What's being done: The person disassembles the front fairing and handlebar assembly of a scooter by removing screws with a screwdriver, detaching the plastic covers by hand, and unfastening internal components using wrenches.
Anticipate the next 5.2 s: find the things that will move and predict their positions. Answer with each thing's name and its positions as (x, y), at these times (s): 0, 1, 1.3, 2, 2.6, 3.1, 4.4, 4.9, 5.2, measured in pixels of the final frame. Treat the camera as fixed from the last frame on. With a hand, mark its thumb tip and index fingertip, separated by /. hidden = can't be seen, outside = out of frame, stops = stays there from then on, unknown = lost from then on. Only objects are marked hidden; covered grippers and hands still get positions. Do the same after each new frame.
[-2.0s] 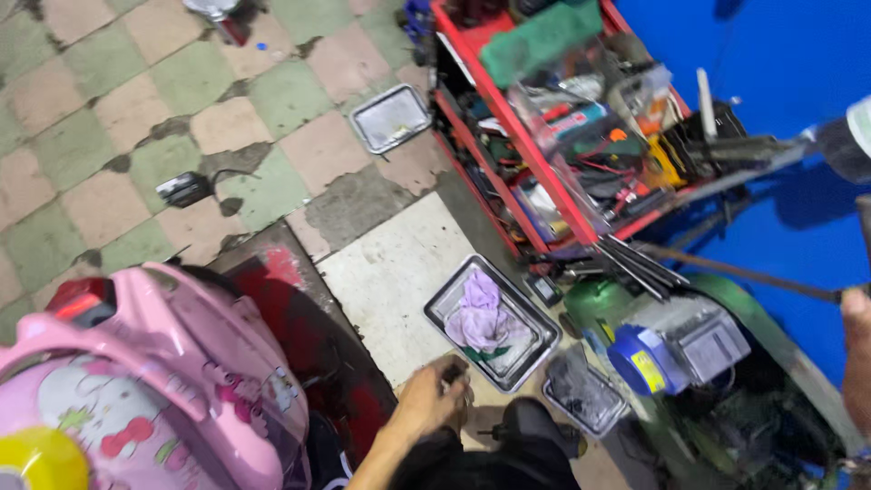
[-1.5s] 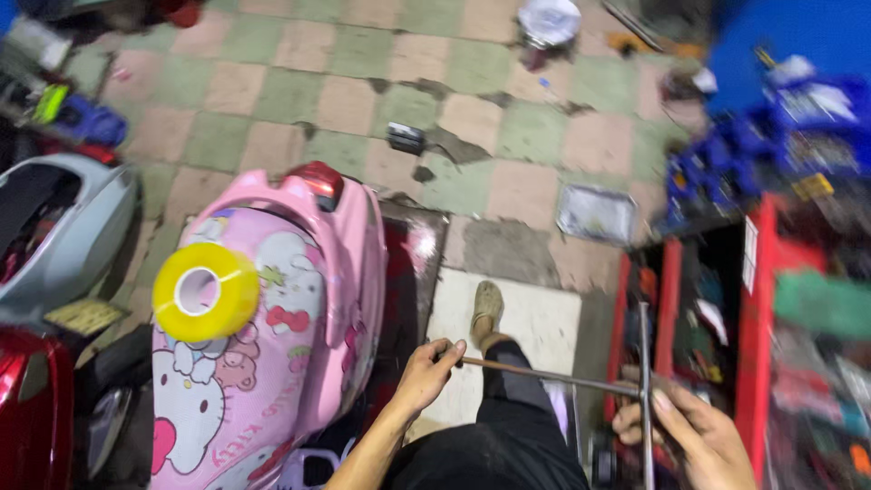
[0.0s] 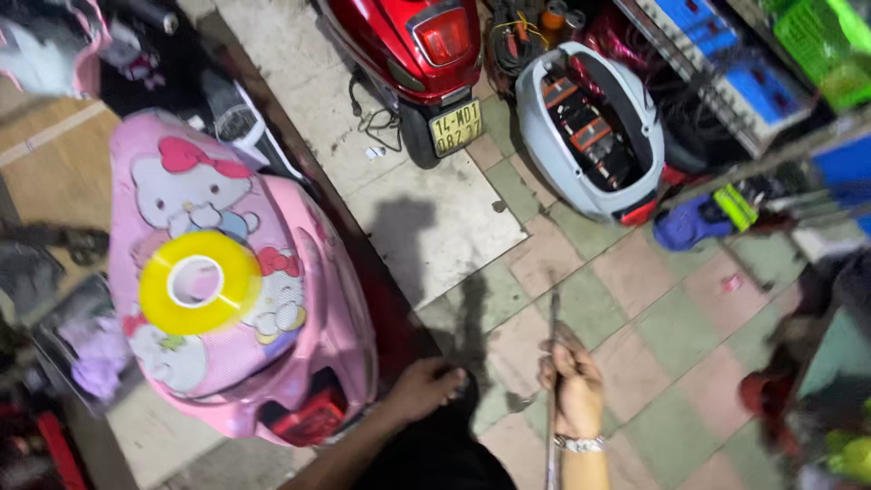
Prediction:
T-handle socket wrench: (553, 388) (414, 196) (423, 205) (436, 183) (388, 58) outside outside outside outside
small black part: (374, 152) (374, 152) (402, 147) (271, 154) hidden hidden hidden hidden hidden
left hand: (466, 376)/(467, 376) (387, 181)/(383, 181) (402, 156)/(401, 151) (264, 142)/(276, 153) (375, 39)/(377, 57) outside outside outside outside
right hand: (568, 353)/(558, 343) (414, 205)/(413, 210) (422, 203)/(422, 210) (432, 183)/(433, 194) (375, 59)/(377, 78) outside outside outside outside

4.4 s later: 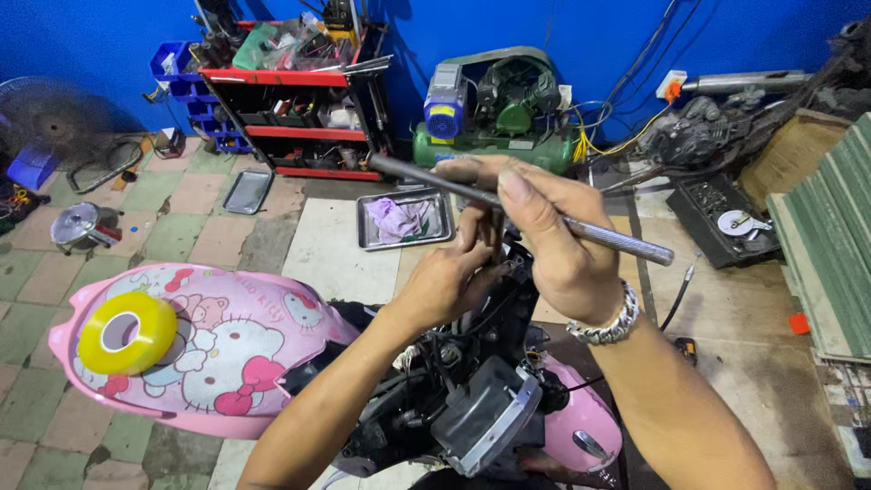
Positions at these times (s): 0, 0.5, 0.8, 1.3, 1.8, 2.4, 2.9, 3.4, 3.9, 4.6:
T-handle socket wrench: (497, 211) (495, 223) (507, 225) (541, 200) (490, 187) (493, 190) (487, 197) (494, 189) (494, 215) (492, 191)
left hand: (499, 275)/(494, 254) (412, 206)/(456, 127) (345, 91)/(377, 182) (601, 237)/(582, 248) (376, 164)/(332, 86) (505, 251)/(490, 238) (500, 266)/(484, 228) (502, 269)/(493, 257) (501, 271)/(490, 255) (495, 280)/(481, 260)
right hand: (513, 176)/(456, 165) (503, 194)/(454, 158) (497, 190)/(453, 186) (513, 174)/(519, 205) (488, 206)/(487, 187) (496, 216)/(487, 208) (500, 200)/(485, 218) (506, 203)/(484, 219) (504, 221)/(491, 217) (507, 221)/(484, 225)

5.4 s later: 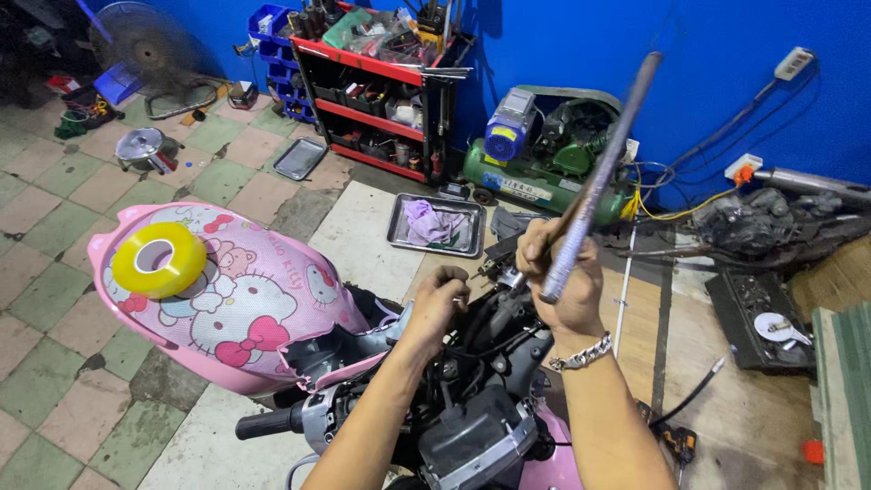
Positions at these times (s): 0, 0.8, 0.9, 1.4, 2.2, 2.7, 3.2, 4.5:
T-handle socket wrench: (565, 225) (565, 233) (564, 231) (538, 218) (528, 235) (532, 239) (534, 246) (535, 249)
left hand: (465, 284)/(468, 273) (511, 312)/(498, 307) (513, 306)/(506, 295) (520, 298)/(520, 281) (512, 305)/(508, 287) (517, 303)/(511, 287) (505, 298)/(504, 293) (492, 310)/(492, 296)
right hand: (559, 246)/(541, 243) (563, 174)/(559, 129) (571, 180)/(559, 138) (573, 217)/(522, 204) (526, 240)/(519, 253) (535, 256)/(511, 247) (526, 256)/(506, 265) (527, 263)/(511, 260)

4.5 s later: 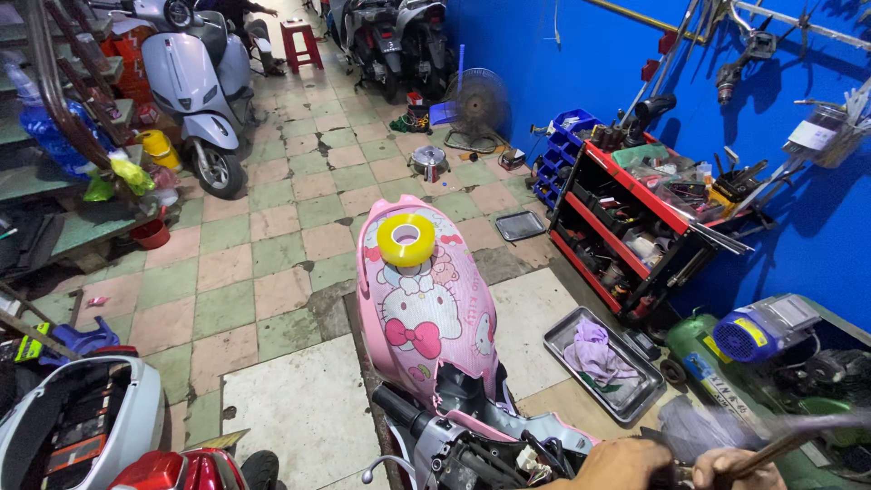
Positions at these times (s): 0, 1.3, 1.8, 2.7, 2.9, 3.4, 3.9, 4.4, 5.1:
T-handle socket wrench: (755, 460) (803, 460) (819, 454) outside outside (517, 328) (464, 304) (464, 291) (458, 297)
scooter handlebar assembly: (497, 460) (497, 460) (497, 460) (497, 460) (497, 460) (497, 460) (497, 460) (497, 460) outside
left hand: (653, 472)/(663, 460) outside/(719, 477) outside/(717, 481) (685, 450)/(689, 455) (605, 387)/(605, 408) (488, 363)/(485, 365) (445, 314)/(432, 314) (444, 294)/(434, 284) (627, 485)/(624, 458)
right hand: (734, 466)/(716, 447) (815, 461)/(780, 452) (850, 472)/(780, 465) outside outside (512, 335)/(509, 333) outside outside outside

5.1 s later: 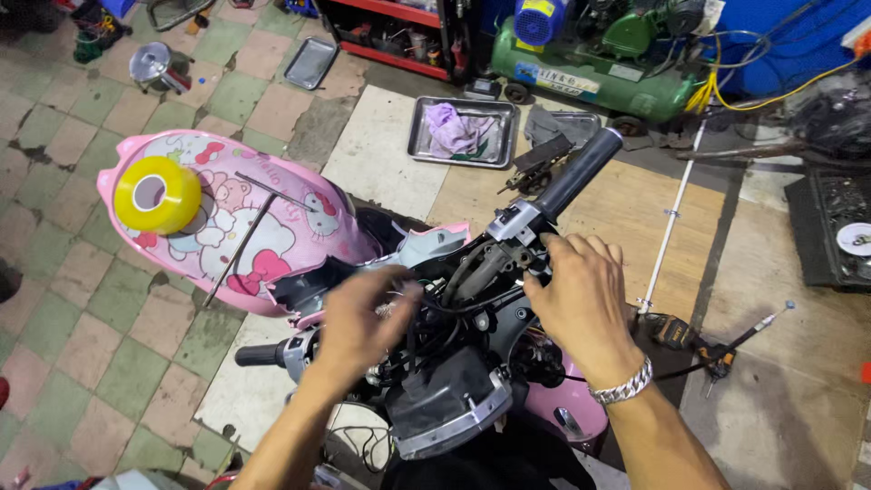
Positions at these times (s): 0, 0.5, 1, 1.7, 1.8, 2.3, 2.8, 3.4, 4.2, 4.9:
scooter handlebar assembly: (449, 327) (447, 335) (446, 327) (443, 332) (447, 334) (458, 334) (470, 341) (464, 346) (471, 362) (426, 379)
left hand: (415, 291)/(405, 271) (510, 310)/(497, 302) (524, 301)/(516, 291) (510, 312)/(511, 305) (508, 312)/(507, 305) (512, 315)/(508, 312) (517, 343)/(517, 309) (423, 308)/(425, 297) (422, 359)/(421, 348) (203, 415)/(215, 414)
right hand: (528, 272)/(546, 235) (564, 280)/(571, 240) (560, 297)/(557, 259) (560, 294)/(559, 249) (555, 291)/(561, 238) (534, 297)/(564, 257) (543, 303)/(570, 265) (555, 320)/(588, 273) (570, 382)/(598, 354) outside

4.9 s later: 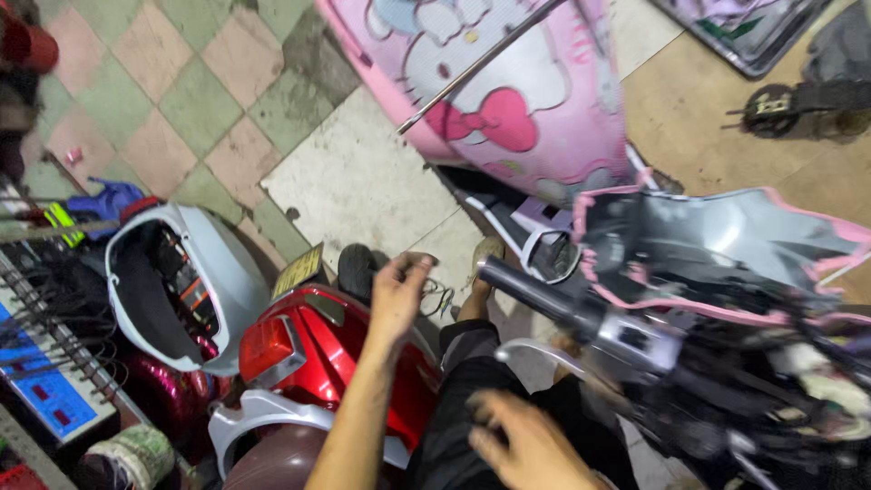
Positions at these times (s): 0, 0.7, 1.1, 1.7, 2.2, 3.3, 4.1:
scooter handlebar assembly: (762, 395) (762, 395) (762, 395) (762, 395) (762, 395) (845, 349) (822, 364)
left hand: (426, 260)/(432, 262) (521, 271)/(524, 270) (506, 232)/(507, 225) (491, 212)/(491, 205) (834, 205)/(856, 170) outside outside
right hand: (479, 439)/(479, 402) (552, 272)/(554, 265) (544, 275)/(555, 263) (593, 294)/(621, 282) outside outside outside

